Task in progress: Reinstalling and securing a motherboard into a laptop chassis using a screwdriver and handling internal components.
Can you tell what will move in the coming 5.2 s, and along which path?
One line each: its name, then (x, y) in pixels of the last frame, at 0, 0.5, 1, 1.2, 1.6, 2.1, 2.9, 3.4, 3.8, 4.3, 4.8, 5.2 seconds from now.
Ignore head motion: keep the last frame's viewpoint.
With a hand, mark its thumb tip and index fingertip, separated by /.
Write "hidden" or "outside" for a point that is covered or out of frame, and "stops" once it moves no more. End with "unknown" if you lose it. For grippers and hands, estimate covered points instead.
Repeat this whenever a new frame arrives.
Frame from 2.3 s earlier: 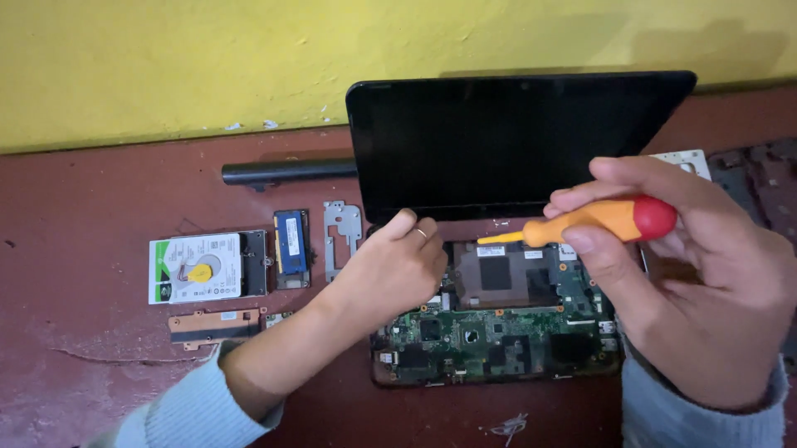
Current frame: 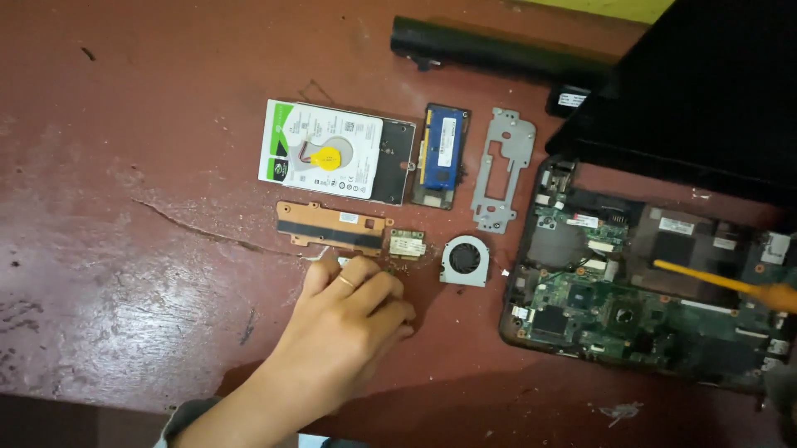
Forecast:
yellow-orange screwdriver with red cap: hidden (784, 313) (760, 343) outside (783, 315) (735, 295) (756, 290) (771, 295) (773, 292) (778, 304) outside outside
left hand: (410, 317)/(404, 316) (459, 326)/(448, 314) (473, 328)/(466, 314) (502, 368)/(517, 331) (488, 375)/(492, 348) (495, 374)/(494, 344) (726, 306)/(765, 280) (745, 321)/(770, 274) (742, 321)/(766, 277) (746, 334)/(772, 275) (760, 325)/outside (759, 320)/outside

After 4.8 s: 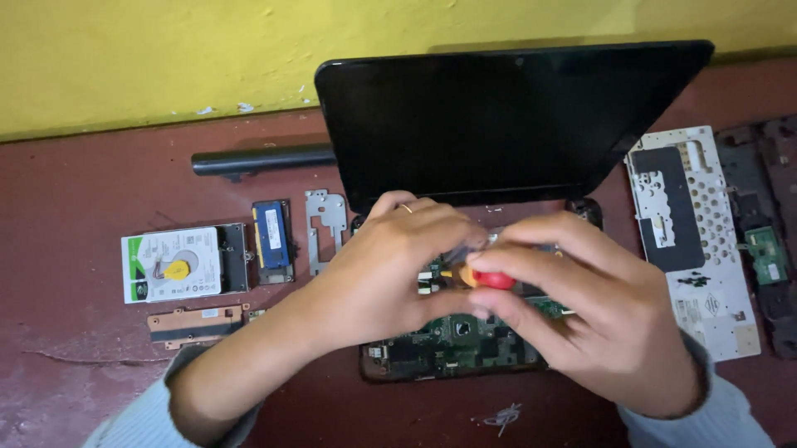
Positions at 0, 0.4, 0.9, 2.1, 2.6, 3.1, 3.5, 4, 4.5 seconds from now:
yellow-orange screwdriver with red cap: (477, 275) (479, 271) (478, 290) hidden hidden hidden (451, 445) (416, 442) hidden
left hand: (485, 306)/(491, 255) (483, 302)/(503, 260) (462, 294)/(473, 294) (354, 342)/(349, 336) (289, 397)/(286, 389) (320, 419)/(316, 386) (361, 388)/(357, 366) (359, 384)/(357, 365) (338, 414)/(365, 388)
right hand: (477, 298)/(476, 258) (493, 291)/(479, 245) (485, 304)/(471, 247) unknown

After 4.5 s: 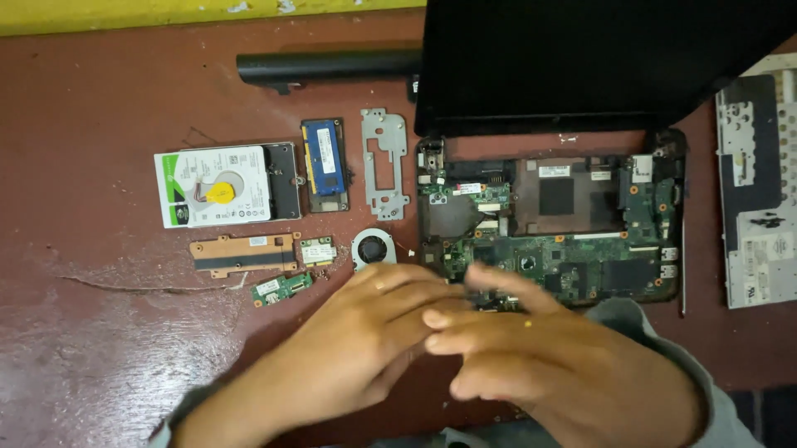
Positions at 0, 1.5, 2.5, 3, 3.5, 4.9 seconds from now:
yellow-orange screwdriver with red cap: hidden (485, 361) (464, 361) (455, 354) (448, 350) (518, 345)
left hand: (430, 338)/(461, 312) (479, 374)/(471, 343) (457, 359)/(461, 346) unknown
right hand: (494, 427)/(459, 384) (501, 388)/(472, 364) (491, 386)/(482, 324) unknown

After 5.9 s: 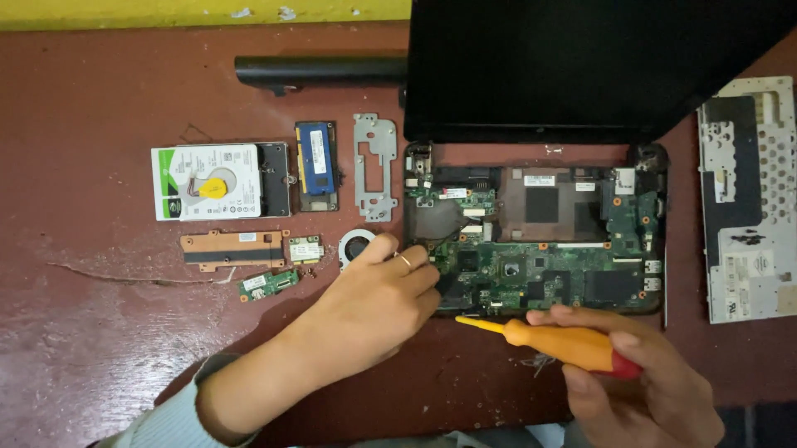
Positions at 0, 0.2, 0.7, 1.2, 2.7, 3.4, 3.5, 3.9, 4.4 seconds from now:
yellow-orange screwdriver with red cap: (557, 342) (558, 336) (557, 318) (558, 312) (563, 305) (564, 297) (576, 299) (724, 411) (695, 377)
left hand: (415, 294)/(408, 308) (429, 291)/(414, 305) (425, 294)/(422, 296) (419, 298)/(409, 308) (411, 304)/(404, 304) (323, 326)/(317, 321) (324, 326)/(321, 321) (426, 353)/(438, 329) (492, 322)/(492, 315)
right hand: (575, 363)/(607, 322) (576, 358)/(607, 316) (577, 335)/(612, 292) (583, 322)/(619, 278) (589, 313)/(617, 272) (592, 302)/(621, 262) (608, 307)/(634, 269) outside/(769, 402) (721, 394)/(722, 366)

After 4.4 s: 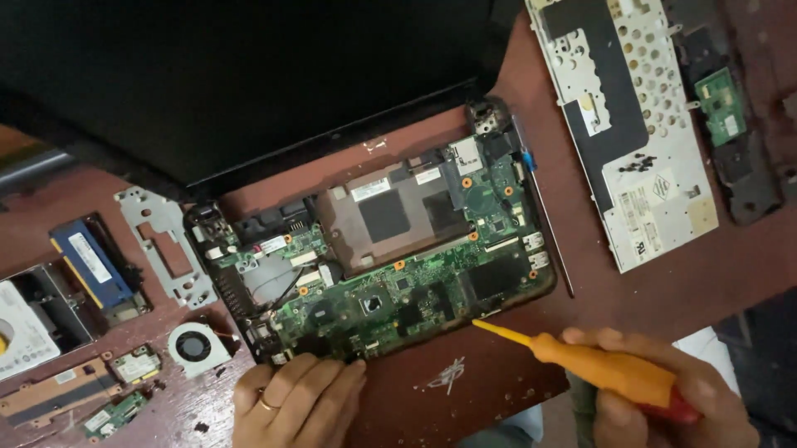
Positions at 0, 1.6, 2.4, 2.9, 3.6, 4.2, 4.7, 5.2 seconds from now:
yellow-orange screwdriver with red cap: (595, 365) (540, 380) (502, 420) (519, 409) (522, 399) (525, 391) (513, 388) (534, 369)
left hand: (361, 375)/(359, 367) (361, 379)/(368, 359) (488, 404)/(528, 354) (555, 431)/(525, 350) (495, 394)/(523, 387) (496, 360)/(500, 344) (523, 398)/(501, 351) (478, 339)/(464, 295)
right hand: (622, 382)/(623, 342) (569, 431)/(541, 363) outside outside unknown

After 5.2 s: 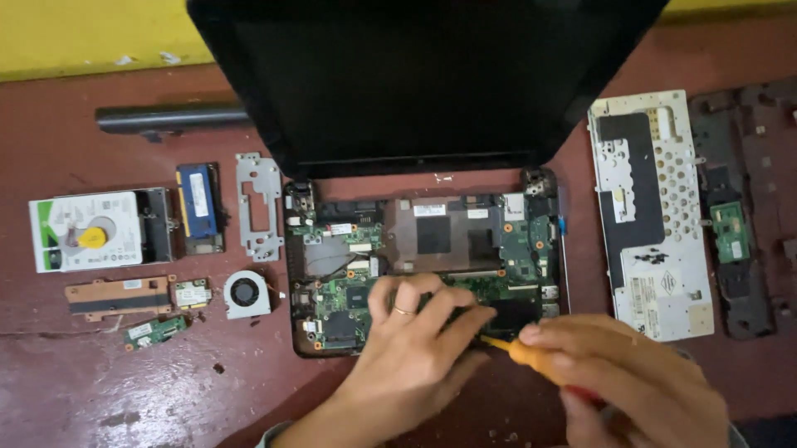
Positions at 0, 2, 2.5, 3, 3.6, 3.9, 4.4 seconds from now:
yellow-orange screwdriver with red cap: (545, 363) hidden hidden (405, 219) (367, 192) (357, 188) (344, 202)
left hand: (489, 355)/(489, 311) (187, 374)/(184, 366) (197, 370)/(193, 358) (283, 332)/(276, 275) (287, 223)/(287, 231) (296, 226)/(297, 234) (272, 227)/(281, 230)

